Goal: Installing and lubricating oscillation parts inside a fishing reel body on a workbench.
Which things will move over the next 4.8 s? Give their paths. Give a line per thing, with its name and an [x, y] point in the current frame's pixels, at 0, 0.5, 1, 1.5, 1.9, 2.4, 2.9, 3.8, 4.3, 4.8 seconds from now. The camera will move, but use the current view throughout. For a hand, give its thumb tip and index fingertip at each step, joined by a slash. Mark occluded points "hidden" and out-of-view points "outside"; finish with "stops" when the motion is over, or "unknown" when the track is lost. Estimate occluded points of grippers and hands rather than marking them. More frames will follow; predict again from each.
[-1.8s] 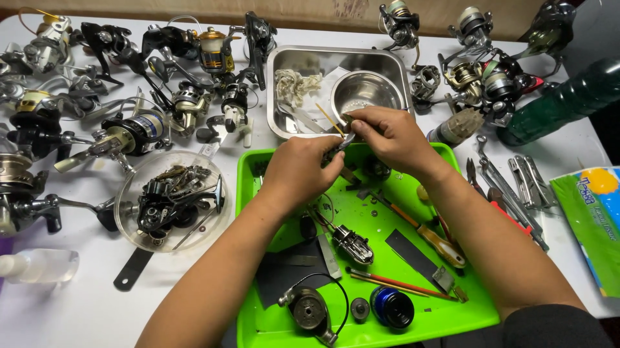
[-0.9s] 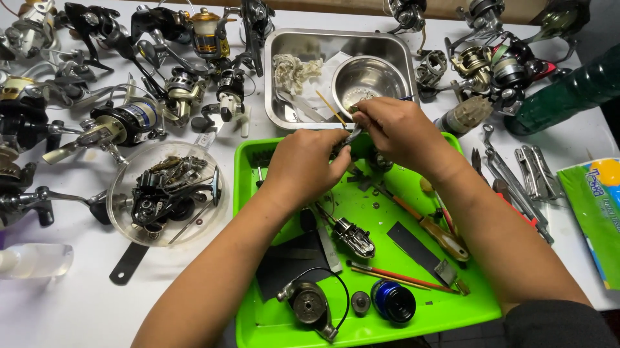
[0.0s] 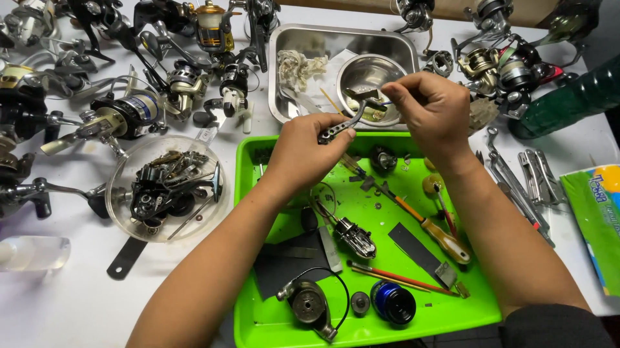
perforated metal reel frame with T-shaped foot: [351, 120] [352, 138] [354, 133] [354, 139] [353, 136] [351, 134] [348, 133] [342, 117] [346, 120] [345, 125]
left hand: [348, 131]/[352, 120] [351, 152]/[348, 141] [348, 150]/[344, 144] [347, 155]/[340, 151] [345, 153]/[341, 146] [344, 147]/[346, 139] [344, 142]/[348, 134] [340, 127]/[341, 116] [343, 131]/[346, 119] [345, 136]/[346, 123]
right hand: [383, 83]/[385, 94] [360, 116]/[360, 111] [358, 113]/[358, 115] [360, 121]/[359, 123] [358, 116]/[357, 119] [361, 117]/[360, 120] [369, 112]/[362, 107] [371, 104]/[372, 93] [365, 106]/[367, 96] [367, 112]/[361, 106]

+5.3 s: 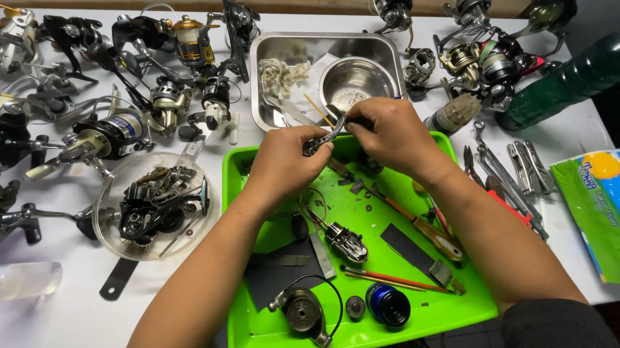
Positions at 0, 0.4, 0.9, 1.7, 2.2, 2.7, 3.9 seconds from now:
perforated metal reel frame with T-shaped foot: [330, 134] [330, 131] [332, 114] [331, 118] [353, 85] [368, 82] [369, 106]
left hand: [328, 146]/[331, 133] [329, 141]/[330, 130] [328, 124]/[335, 86] [330, 127]/[339, 124] [329, 121]/[325, 94] [334, 124]/[335, 108] [314, 112]/[321, 109]
right hand: [351, 125]/[348, 120] [349, 120]/[347, 116] [342, 129]/[332, 124] [320, 172]/[325, 172] [338, 128]/[335, 135] [337, 122]/[332, 130] [333, 115]/[332, 122]

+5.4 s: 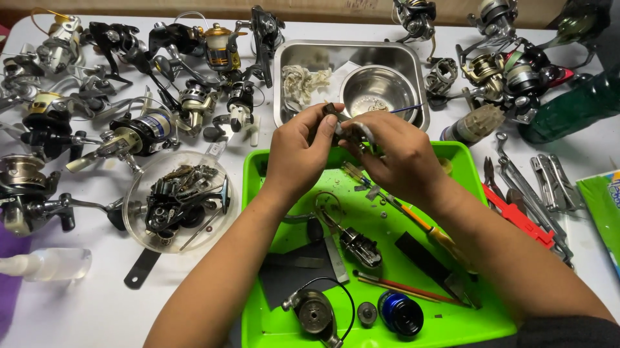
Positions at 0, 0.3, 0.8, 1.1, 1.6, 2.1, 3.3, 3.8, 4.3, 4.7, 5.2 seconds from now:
perforated metal reel frame with T-shaped foot: [356, 130] [359, 141] [354, 148] [356, 146] [353, 150] [379, 105] [317, 132] [334, 127] [338, 130] [351, 139] [356, 117]
right hand: [341, 140]/[344, 127] [339, 139]/[335, 130] [336, 144]/[332, 131] [339, 141]/[335, 132] [334, 144]/[331, 139] [363, 120]/[358, 117] [351, 128]/[347, 130] [367, 114]/[357, 131] [361, 118]/[359, 107] [359, 120]/[358, 120] [365, 123]/[368, 129]

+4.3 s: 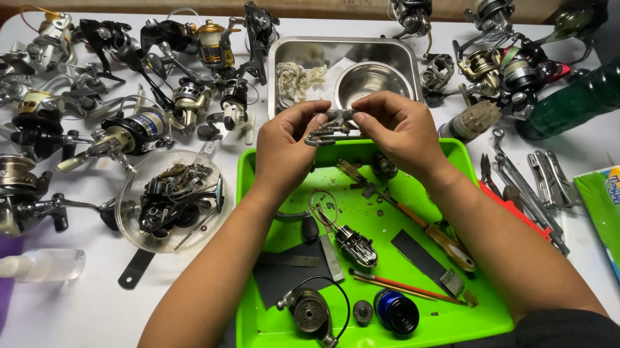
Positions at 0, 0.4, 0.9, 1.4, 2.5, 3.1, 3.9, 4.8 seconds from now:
perforated metal reel frame with T-shaped foot: [332, 127] [346, 136] [350, 113] [362, 119] [358, 116] [349, 102] [342, 126] [275, 90]
left hand: [322, 118]/[330, 105] [325, 119]/[333, 106] [323, 121]/[333, 110] [326, 121]/[337, 109] [319, 121]/[334, 107] [285, 103]/[293, 71] [300, 25]/outside [283, 101]/[296, 100]
right hand: [356, 114]/[353, 103] [354, 117]/[353, 117] [361, 120]/[363, 126] [354, 123]/[365, 132] [349, 128]/[362, 135] [384, 94]/[382, 92] [379, 100]/[378, 94] [308, 76]/[290, 48]

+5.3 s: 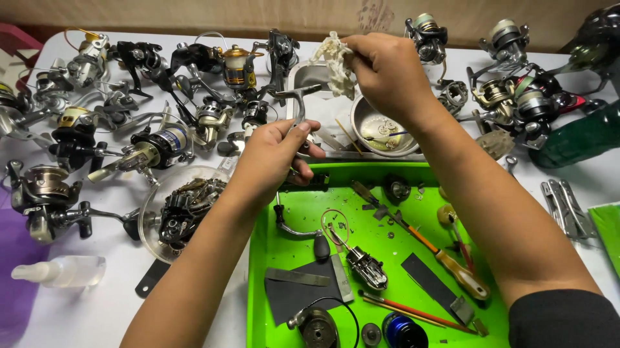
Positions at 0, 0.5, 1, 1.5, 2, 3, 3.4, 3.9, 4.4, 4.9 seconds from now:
perforated metal reel frame with T-shaped foot: [300, 116] [319, 136] [339, 131] [338, 112] [337, 114] [329, 111] [309, 123] [304, 127] [312, 125] [300, 98]
crumpled off-white rag: [335, 64] [321, 117] [344, 112] [364, 82] [367, 86] [342, 75] [335, 116] [330, 131] [340, 86] [327, 61]
left hand: [308, 125]/[319, 128] [324, 144]/[333, 146] [344, 143]/[351, 143] [338, 129]/[319, 143] [333, 133]/[315, 147] [348, 117]/[343, 94] [327, 128]/[326, 108] [320, 136]/[318, 92] [327, 137]/[320, 85] [303, 110]/[303, 93]
right hand: [348, 56]/[337, 48] [333, 118]/[322, 111] [354, 100]/[344, 106] [388, 72]/[380, 75] [375, 80]/[368, 78] [349, 68]/[342, 43] [339, 100]/[335, 96] [339, 132]/[325, 112] [347, 71]/[334, 68] [350, 50]/[338, 35]

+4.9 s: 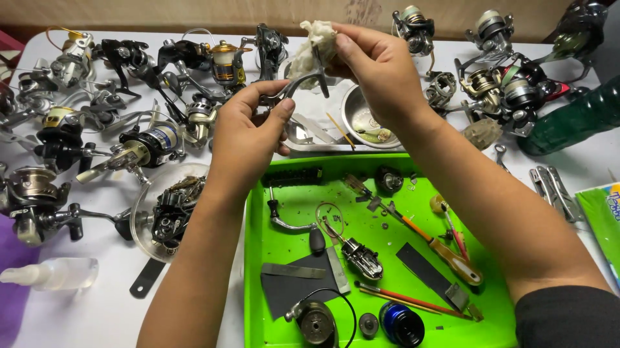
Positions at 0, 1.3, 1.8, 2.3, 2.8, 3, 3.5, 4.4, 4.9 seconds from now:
perforated metal reel frame with T-shaped foot: [288, 90] [380, 174] [362, 182] [359, 184] [349, 187] [342, 193] [336, 201] [410, 155] [396, 134]
crumpled off-white rag: [314, 53] [305, 88] stops
left hand: [291, 102]/[291, 85] [361, 137]/[358, 125] [359, 145]/[362, 142] [353, 147]/[359, 145] [360, 150]/[359, 146] [357, 153]/[358, 150] [358, 158]/[359, 158] [373, 155]/[379, 133] [362, 166]/[369, 160]
right hand: [336, 41]/[324, 27] [377, 158]/[370, 150] [364, 167]/[361, 162] [361, 167]/[358, 166] [360, 169]/[351, 171] [363, 170]/[349, 173] [368, 172]/[357, 176] [376, 160]/[372, 151] [386, 142]/[382, 162]

